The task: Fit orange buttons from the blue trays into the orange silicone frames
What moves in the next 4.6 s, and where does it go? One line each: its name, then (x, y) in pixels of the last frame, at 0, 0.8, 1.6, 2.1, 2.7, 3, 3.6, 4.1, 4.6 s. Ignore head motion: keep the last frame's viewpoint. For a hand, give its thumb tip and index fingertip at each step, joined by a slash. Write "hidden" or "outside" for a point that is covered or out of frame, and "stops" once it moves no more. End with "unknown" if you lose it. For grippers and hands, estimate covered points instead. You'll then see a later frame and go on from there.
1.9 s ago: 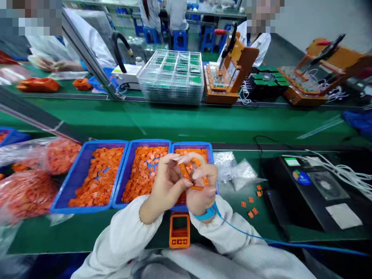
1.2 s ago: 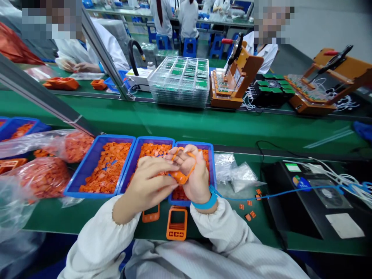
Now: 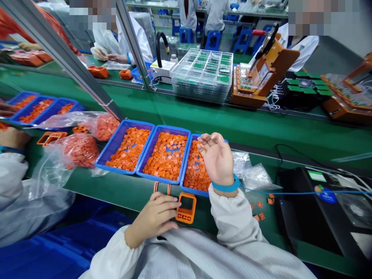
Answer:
orange silicone frame: (186, 208) (175, 176) (195, 161) stops
left hand: (177, 225)/(177, 214) (166, 190)/(166, 192) (136, 150)/(138, 149) (138, 146)/(139, 146) (136, 146)/(135, 145) (135, 147)/(135, 146) (136, 149)/(136, 149) (144, 150)/(141, 153) (142, 144)/(140, 146)
right hand: (218, 135)/(214, 139) (168, 168)/(160, 163) (193, 150)/(185, 146) (192, 150)/(185, 145) (193, 148)/(188, 143) stops

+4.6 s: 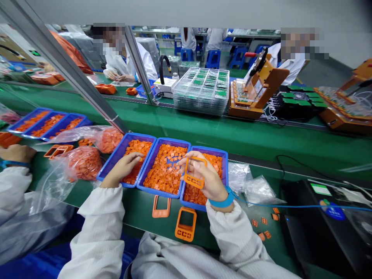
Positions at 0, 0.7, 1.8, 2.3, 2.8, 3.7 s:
orange silicone frame: (195, 172) (210, 165) (210, 159) (211, 159) (210, 156) (198, 162)
left hand: (144, 157)/(142, 158) (196, 158)/(194, 162) (179, 163)/(181, 159) (177, 169)/(181, 169) (188, 168)/(189, 166) (191, 169)/(193, 174)
right hand: (193, 162)/(188, 158) (216, 167)/(214, 159) (214, 175)/(216, 155) (225, 169)/(219, 150) (226, 161)/(216, 147) (210, 153)/(192, 147)

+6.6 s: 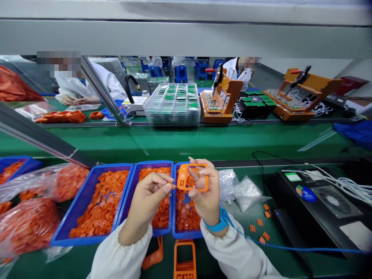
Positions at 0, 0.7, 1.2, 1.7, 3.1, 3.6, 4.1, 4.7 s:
orange silicone frame: (193, 177) (184, 191) (183, 192) (189, 184) (151, 253) stops
orange silicone frame: (185, 260) (185, 260) (185, 260) (185, 260) (185, 260) (184, 262) (172, 272) (177, 214)
left hand: (171, 184)/(166, 184) (174, 183)/(174, 178) (177, 186)/(180, 196) (179, 195)/(175, 174) (155, 263)/(157, 255) outside/(190, 277) outside (96, 205)/(99, 202)
right hand: (190, 195)/(199, 174) (168, 211)/(184, 208) (164, 218)/(174, 218) (185, 210)/(190, 183) unknown

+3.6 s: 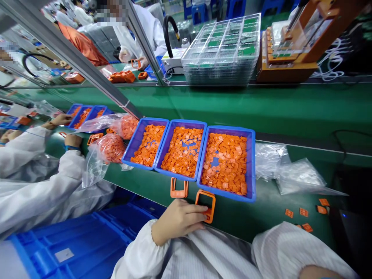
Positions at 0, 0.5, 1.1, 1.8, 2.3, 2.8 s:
orange silicone frame: (205, 206) (191, 210) (200, 169) (209, 154) (222, 144) (222, 146)
left hand: (206, 230)/(208, 218) (189, 227)/(192, 225) (144, 146)/(146, 145) (145, 139)/(148, 139) (204, 146)/(201, 143) (213, 150)/(208, 149)

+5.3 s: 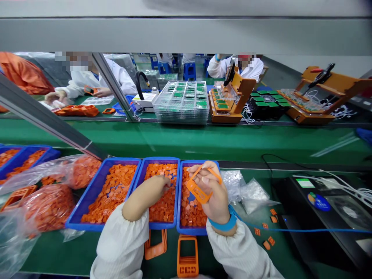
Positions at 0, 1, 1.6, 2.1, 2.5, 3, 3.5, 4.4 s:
orange silicone frame: (203, 183) (198, 184) (195, 187) (192, 190) (194, 192) (210, 185) (216, 186) (210, 187)
left hand: (163, 187)/(170, 190) (176, 188)/(179, 187) (191, 195)/(193, 195) (189, 198)/(191, 204) (188, 196)/(187, 207) (194, 202)/(194, 185) (193, 212)/(195, 214) unknown
right hand: (202, 178)/(205, 170) (195, 180)/(197, 171) (193, 175)/(186, 173) (186, 180)/(179, 180) (186, 182)/(180, 184) (209, 178)/(210, 171) (214, 181)/(214, 174) (206, 179)/(206, 174)

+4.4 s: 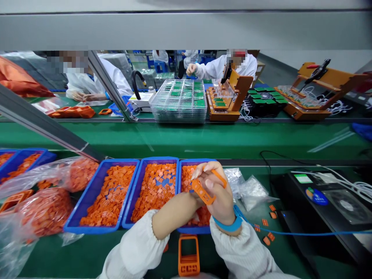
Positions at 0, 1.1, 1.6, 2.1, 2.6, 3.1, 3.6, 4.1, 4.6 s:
orange silicone frame: (209, 186) hidden hidden (231, 193) (200, 178) (198, 182) (190, 194) stops
small orange button: hidden hidden hidden (183, 199) (183, 185) (180, 186) hidden hidden hidden

